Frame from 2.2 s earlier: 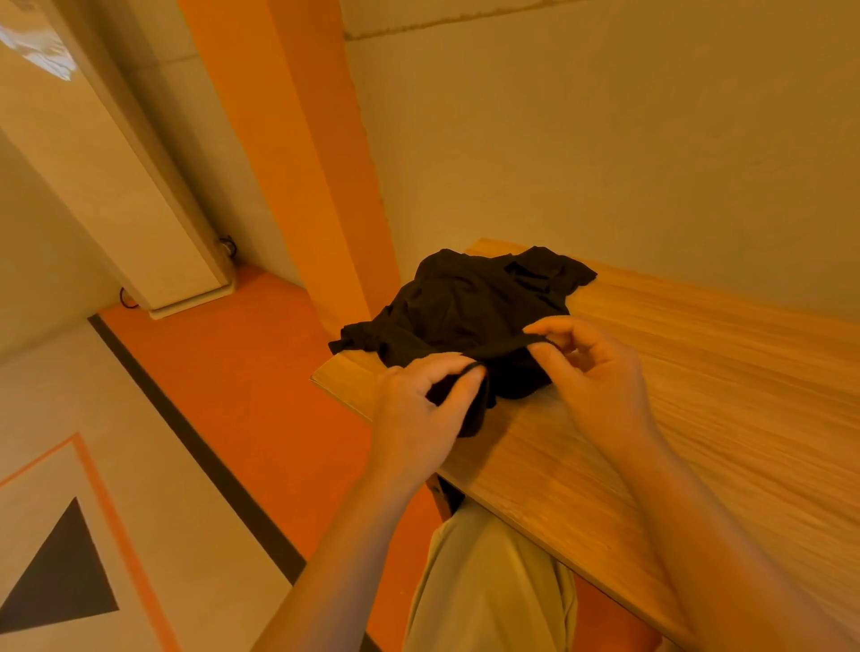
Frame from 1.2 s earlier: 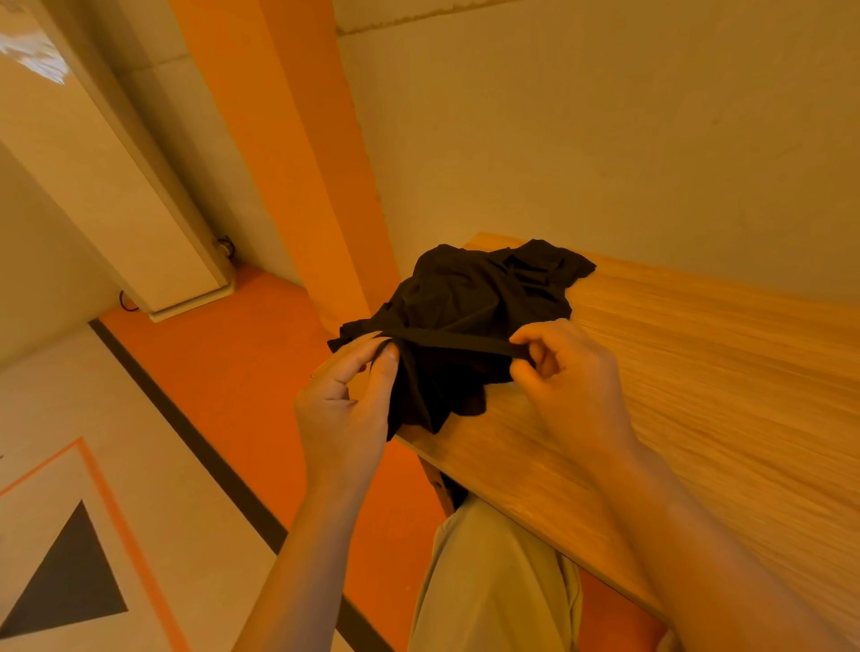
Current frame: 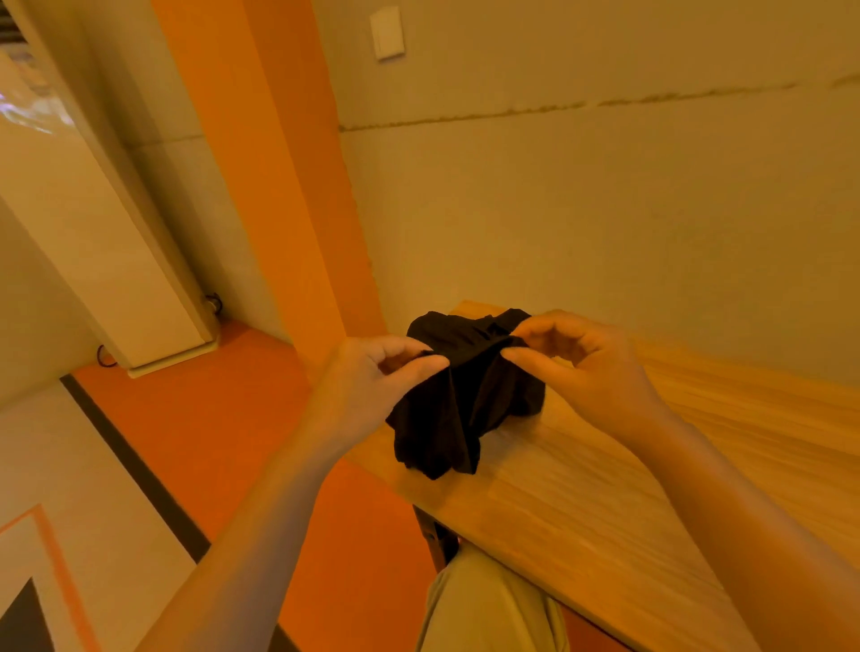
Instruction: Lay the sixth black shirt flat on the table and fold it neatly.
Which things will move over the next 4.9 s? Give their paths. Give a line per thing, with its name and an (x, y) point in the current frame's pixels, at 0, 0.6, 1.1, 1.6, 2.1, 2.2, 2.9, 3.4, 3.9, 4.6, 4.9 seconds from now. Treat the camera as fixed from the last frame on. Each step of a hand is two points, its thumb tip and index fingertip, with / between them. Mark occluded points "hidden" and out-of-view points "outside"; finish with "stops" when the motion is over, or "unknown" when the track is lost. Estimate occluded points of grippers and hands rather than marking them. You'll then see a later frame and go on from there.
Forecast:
black sleeveless shirt: (460, 397) (481, 413) (476, 396) (566, 261) (752, 239) (798, 219) (826, 167) outside (808, 357) (757, 495) (750, 528)
left hand: (446, 357)/(450, 360) (514, 332)/(513, 329) (404, 329)/(406, 333) (616, 86)/(609, 65) outside outside outside outside (604, 276)/(588, 270) (534, 511)/(514, 491) (518, 544)/(519, 512)
right hand: (510, 353)/(507, 337) (512, 358)/(513, 345) (541, 329)/(537, 319) (698, 63)/(688, 68) outside outside outside outside outside outside outside

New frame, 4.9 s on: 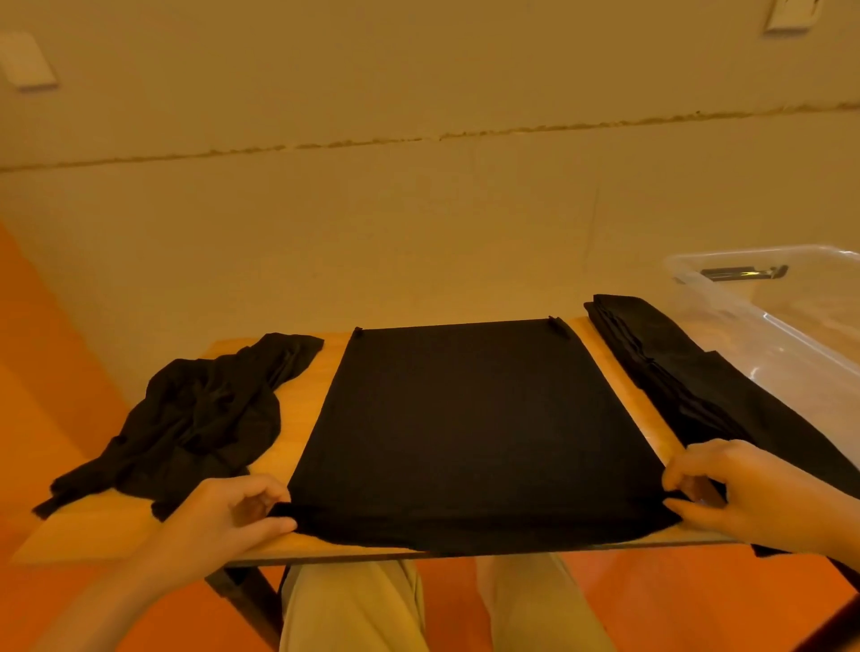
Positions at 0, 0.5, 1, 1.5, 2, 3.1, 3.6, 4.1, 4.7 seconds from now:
left hand: (297, 522)/(299, 499) (352, 418)/(354, 434) (389, 372)/(368, 351) (394, 348)/(376, 331) (395, 343)/(365, 329) (387, 439)/(389, 400) (348, 563)/(361, 512) (337, 562)/(340, 537) (313, 554)/(329, 539)
right hand: (686, 504)/(658, 493) (588, 424)/(584, 426) (545, 364)/(562, 343) (538, 335)/(564, 323) (529, 327)/(557, 311) (529, 408)/(527, 375) (614, 559)/(580, 481) (657, 547)/(635, 527) (676, 543)/(644, 523)

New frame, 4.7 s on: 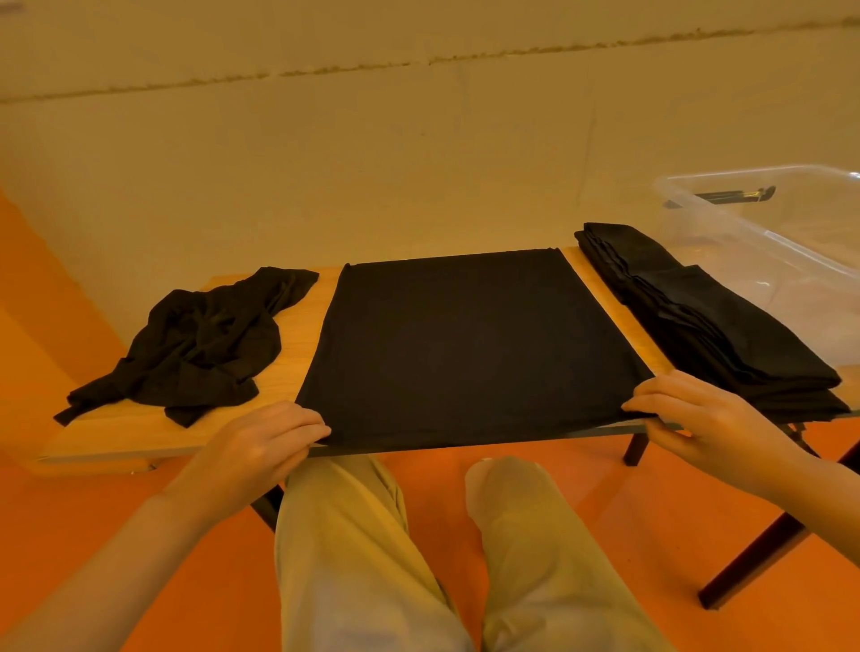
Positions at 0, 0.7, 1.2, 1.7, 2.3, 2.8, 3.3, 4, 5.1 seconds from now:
black sleeveless shirt: (464, 347) (460, 311) (457, 292) (457, 303) (455, 306) (454, 343) (454, 356) (451, 351) (456, 334)
left hand: (317, 433)/(331, 430) (319, 275)/(329, 256) (324, 229)/(320, 230) (362, 269)/(358, 249) (370, 320)/(385, 296) (379, 333)/(386, 340) (380, 369)/(390, 332) (366, 357)/(375, 329) (323, 359)/(322, 351)
right hand: (644, 415)/(618, 409) (592, 288)/(578, 275) (564, 211)/(561, 215) (538, 256)/(537, 231) (528, 294)/(516, 276) (525, 323)/(513, 315) (532, 344)/(509, 318) (520, 344)/(504, 317) (589, 336)/(586, 321)

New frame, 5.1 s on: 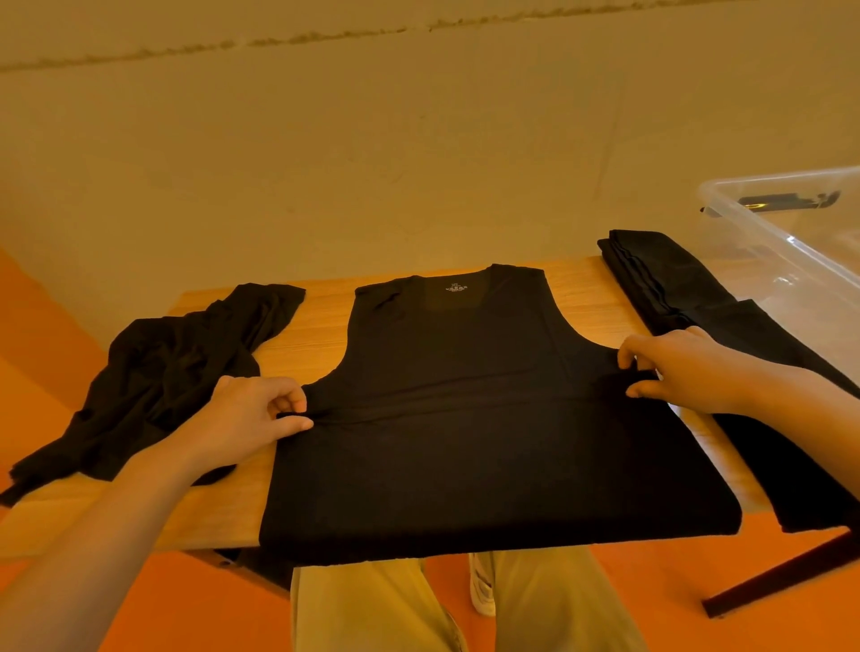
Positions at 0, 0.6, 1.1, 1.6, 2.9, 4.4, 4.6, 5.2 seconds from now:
black sleeveless shirt: (473, 419) (478, 393) (467, 367) (471, 386) stops
left hand: (311, 419)/(310, 410) (303, 292)/(307, 289) (338, 265)/(335, 269) (411, 296)/(399, 270) (433, 317)/(409, 288) (392, 414)/(363, 368) (392, 416)/(362, 368) (380, 479)/(370, 418)
right hand: (623, 389)/(619, 369) (623, 264)/(623, 271) (551, 248)/(556, 250) (486, 288)/(488, 265) (495, 302)/(503, 278) (557, 395)/(562, 352) (558, 393)/(563, 352) (592, 435)/(581, 390)

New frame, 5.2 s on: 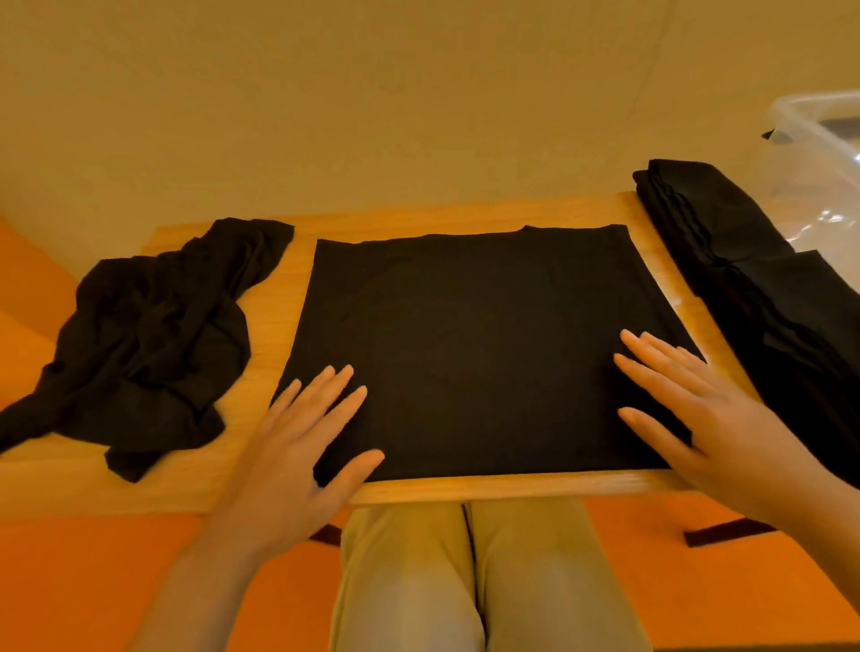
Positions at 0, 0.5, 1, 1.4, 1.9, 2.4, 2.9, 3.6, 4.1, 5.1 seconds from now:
black sleeveless shirt: (484, 350) (487, 371) (477, 367) (481, 372) (479, 339) (479, 289) (468, 302) (471, 295) (470, 302) (488, 313)
left hand: (382, 452)/(370, 381) (301, 528)/(311, 476) (279, 515)/(288, 479) (275, 504)/(285, 474) (236, 365)/(241, 349) (291, 208)/(290, 215) (463, 236)/(465, 227) (467, 254)/(487, 246) (441, 233)/(453, 242) (497, 271)/(487, 258)
right hand: (624, 410)/(610, 353) (684, 512)/(649, 448) (719, 509)/(704, 459) (752, 516)/(715, 467) (748, 336)/(733, 313) (661, 191)/(658, 201) (475, 241)/(463, 238) (480, 277)/(474, 253) (484, 308)/(487, 279) (489, 330)/(480, 302)

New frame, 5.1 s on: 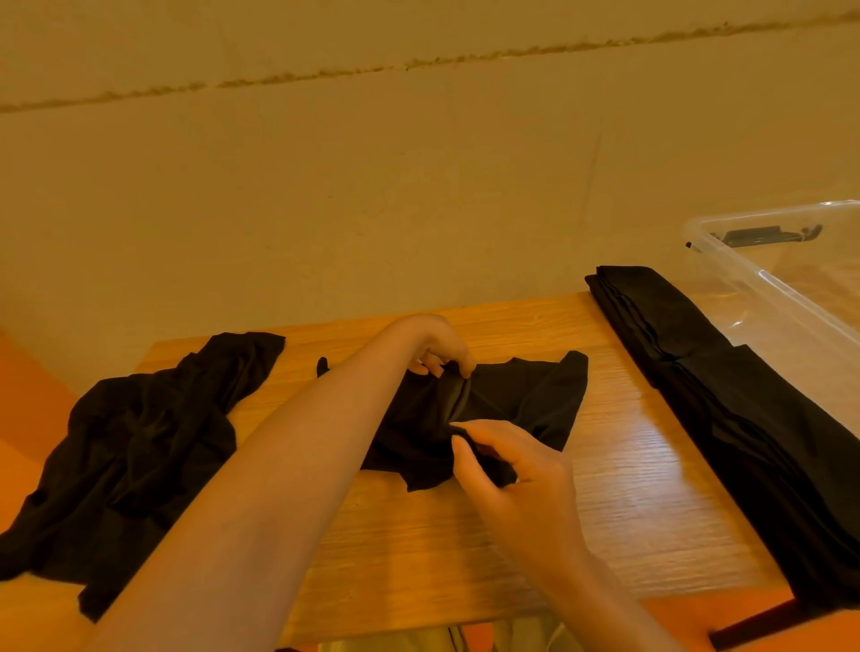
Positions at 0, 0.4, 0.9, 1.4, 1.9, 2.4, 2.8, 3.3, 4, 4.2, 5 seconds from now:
black sleeveless shirt: (468, 410) (470, 414) (464, 413) (439, 397) (428, 353) (392, 243) (405, 230) (387, 184) (424, 437) (421, 438) (439, 490)
left hand: (471, 373)/(462, 360) (459, 364)/(457, 362) (437, 353)/(438, 352) (376, 302)/(396, 313) (342, 283)/(342, 282) (280, 102)/(275, 97) (280, 87)/(270, 89) (293, 43)/(279, 41) (357, 547)/(348, 562) (387, 471)/(392, 448) (419, 453)/(397, 406)
right hand: (459, 444)/(449, 419) (458, 450)/(448, 426) (471, 449)/(461, 424) (526, 419)/(524, 389) (541, 309)/(533, 292) (522, 100)/(508, 100) (525, 61)/(515, 72) (514, 47)/(497, 53) (556, 508)/(531, 499) (480, 467)/(463, 426) (444, 468)/(449, 414)

